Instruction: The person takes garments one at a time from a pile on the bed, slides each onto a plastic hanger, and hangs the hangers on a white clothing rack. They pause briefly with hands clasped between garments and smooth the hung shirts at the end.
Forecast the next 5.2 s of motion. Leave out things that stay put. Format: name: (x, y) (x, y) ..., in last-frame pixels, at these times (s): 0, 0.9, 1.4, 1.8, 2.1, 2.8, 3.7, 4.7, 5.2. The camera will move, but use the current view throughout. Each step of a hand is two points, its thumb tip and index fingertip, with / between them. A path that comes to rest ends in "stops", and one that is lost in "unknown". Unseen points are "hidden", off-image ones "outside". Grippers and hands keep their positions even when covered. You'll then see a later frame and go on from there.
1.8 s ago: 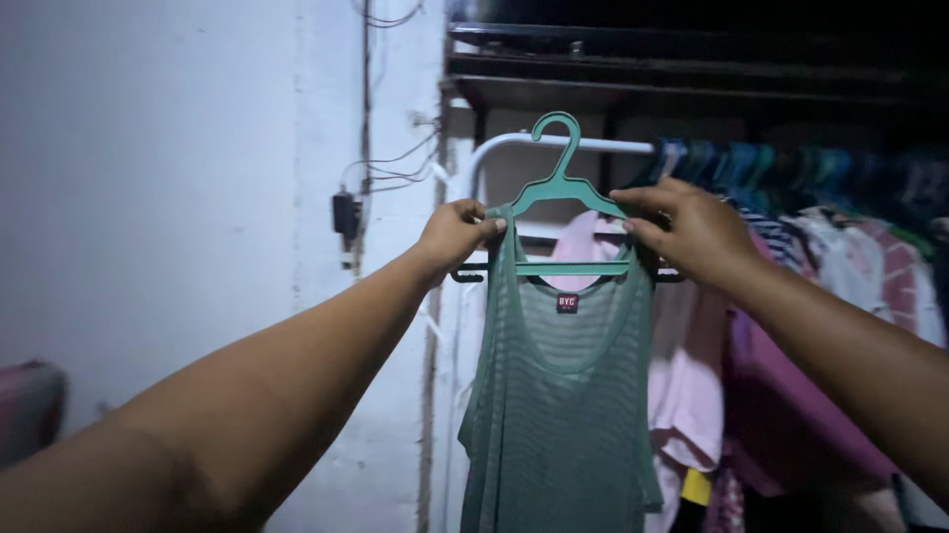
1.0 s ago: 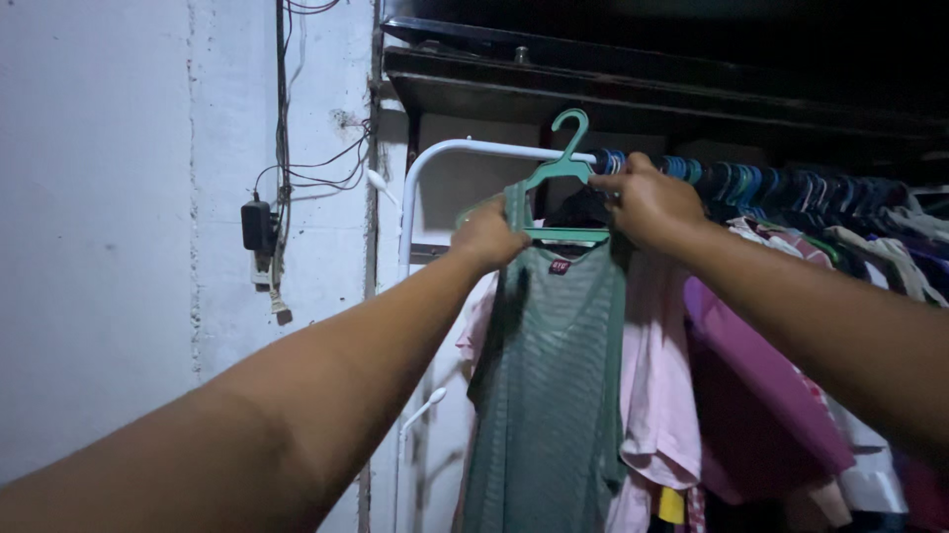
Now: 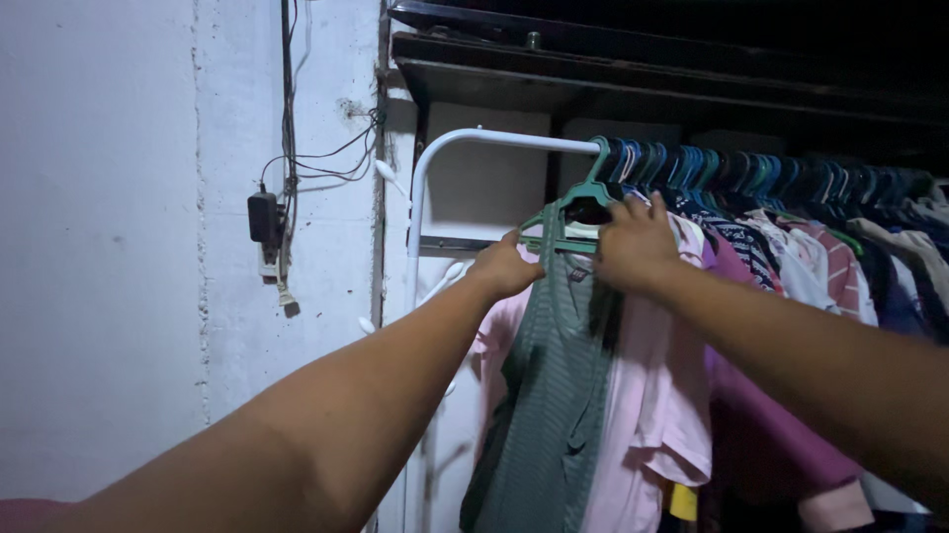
green tank top on green hanger: (552, 378) (593, 410) (593, 410) (593, 410) (593, 410) hidden hidden hidden hidden
left hand: (551, 269)/(516, 223) (519, 338)/(522, 268) (461, 424)/(465, 328) (351, 508)/(356, 394) outside/(233, 427) outside unknown
right hand: (601, 264)/(608, 239) (516, 340)/(504, 299) (451, 404)/(443, 330) (357, 488)/(344, 394) (254, 528)/(233, 420) outside unknown

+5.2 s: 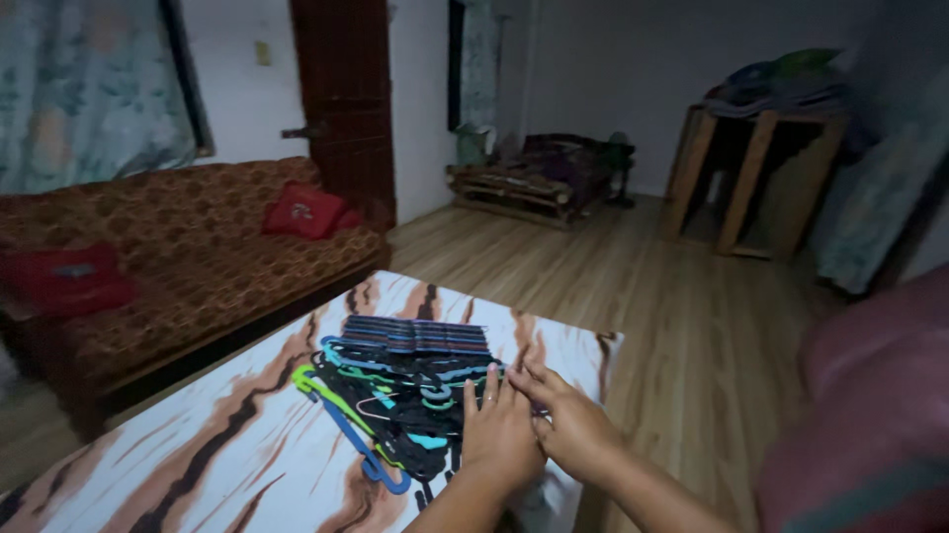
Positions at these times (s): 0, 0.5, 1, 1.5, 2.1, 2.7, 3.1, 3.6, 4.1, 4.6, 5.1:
black plastic hanger: hidden hidden hidden (480, 436) (462, 453) (308, 475) outside outside outside outside outside
left hand: (537, 429)/(518, 367) (474, 461)/(447, 402) (462, 476)/(449, 436) (462, 454)/(450, 409) (406, 458)/(382, 415) (337, 513)/(292, 468) outside outside outside outside unknown
right hand: (541, 427)/(512, 368) (519, 447)/(505, 423) (497, 456)/(489, 430) (486, 452)/(477, 434) (448, 460)/(458, 445) (287, 431)/(299, 448) (98, 525)/outside outside outside outside outside

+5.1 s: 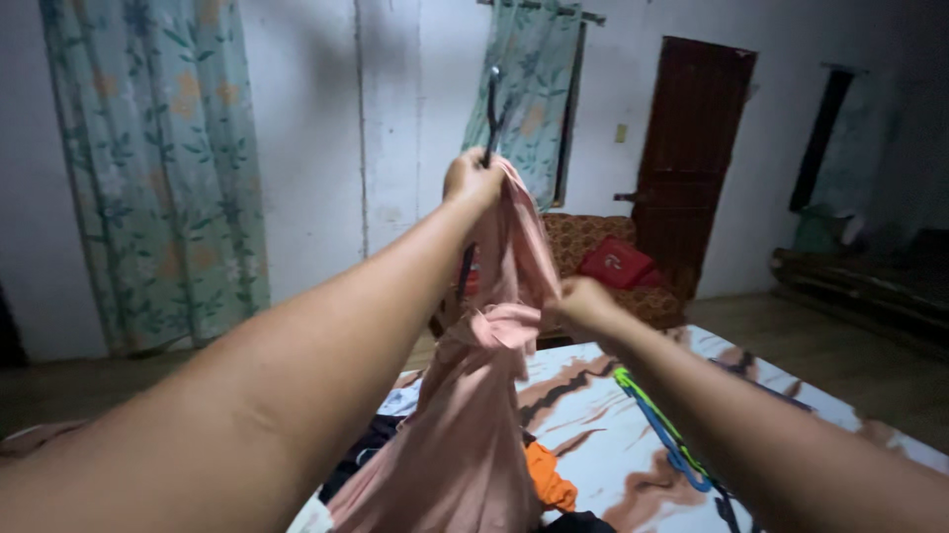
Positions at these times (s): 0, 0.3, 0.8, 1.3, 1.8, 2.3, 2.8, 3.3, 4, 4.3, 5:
peach T-shirt: (472, 385) (509, 377) (794, 302) outside outside outside hidden hidden hidden hidden hidden
black plastic hanger: (486, 170) (539, 152) (695, 112) outside outside outside outside outside outside hidden outside
left hand: (519, 125)/(524, 130) (591, 94)/(592, 93) (769, 56)/(748, 72) outside outside outside outside outside outside unknown
right hand: (544, 309)/(541, 304) (617, 259)/(587, 267) (948, 158)/(901, 165) outside outside unknown

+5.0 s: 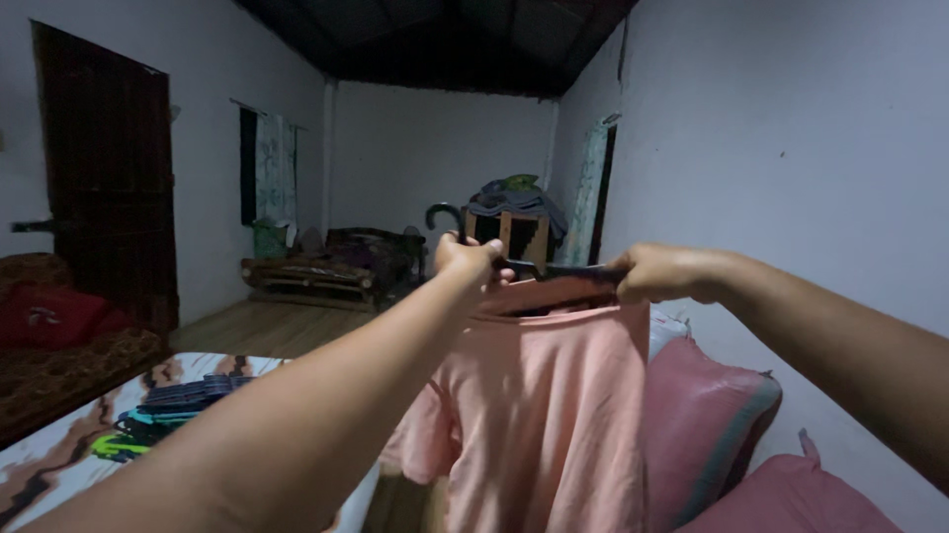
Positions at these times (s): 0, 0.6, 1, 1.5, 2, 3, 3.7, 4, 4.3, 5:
peach T-shirt: (541, 415) (552, 443) (581, 439) (671, 448) (849, 473) outside outside hidden hidden hidden
black plastic hanger: (497, 278) (532, 281) (602, 246) (694, 245) (823, 191) outside outside hidden hidden hidden
left hand: (505, 234)/(477, 234) (571, 241)/(548, 236) (533, 241)/(515, 219) (619, 236)/(607, 238) (714, 182)/(694, 181) (920, 183)/(901, 193) outside outside outside unknown
right hand: (622, 301)/(609, 295) (608, 303)/(602, 296) (702, 266)/(692, 273) (840, 257)/(826, 261) outside outside outside unknown

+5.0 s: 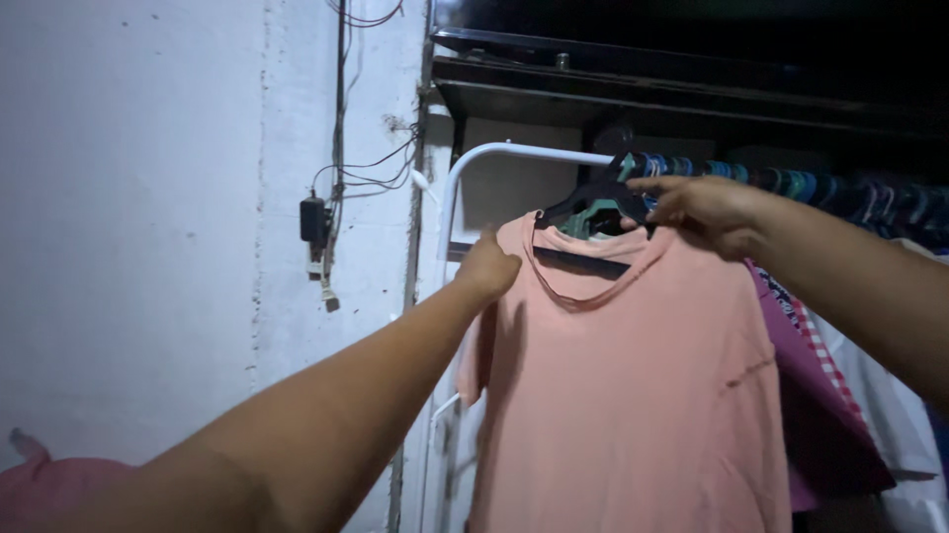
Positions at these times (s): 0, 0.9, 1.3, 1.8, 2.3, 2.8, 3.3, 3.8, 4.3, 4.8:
peach T-shirt: (623, 392) (584, 373) (583, 379) (599, 377) (599, 377) (599, 377) (599, 377) (599, 377) hidden hidden
left hand: (512, 258)/(487, 222) (547, 273)/(523, 240) (537, 299)/(520, 268) (527, 344)/(501, 301) (514, 357)/(501, 290) (448, 414)/(447, 333) (349, 496)/(342, 383) outside/(84, 458) outside unknown
right hand: (656, 219)/(631, 192) (613, 225)/(600, 212) (608, 354)/(607, 334) (577, 389)/(576, 374) (501, 351)/(492, 319) (450, 410)/(430, 339) (350, 483)/(325, 388) outside/(81, 463) outside unknown

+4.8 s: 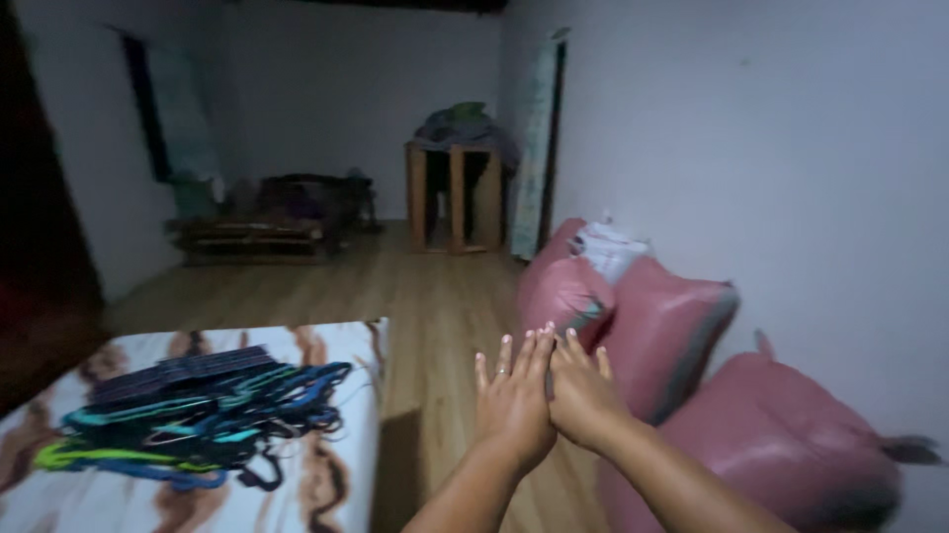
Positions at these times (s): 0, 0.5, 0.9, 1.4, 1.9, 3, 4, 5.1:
light blue plastic hanger: hidden hidden hidden hidden hidden (196, 419) (135, 432) outside
left hand: (544, 409)/(546, 326) (424, 412)/(419, 331) (349, 403)/(335, 331) (284, 413)/(263, 351) (276, 427)/(248, 383) (241, 449)/(225, 429) (118, 458)/(62, 459) outside
right hand: (536, 395)/(541, 333) (416, 385)/(420, 335) (339, 386)/(340, 336) (279, 411)/(266, 360) (268, 427)/(248, 400) (226, 426)/(223, 419) (105, 381)/(98, 379) outside

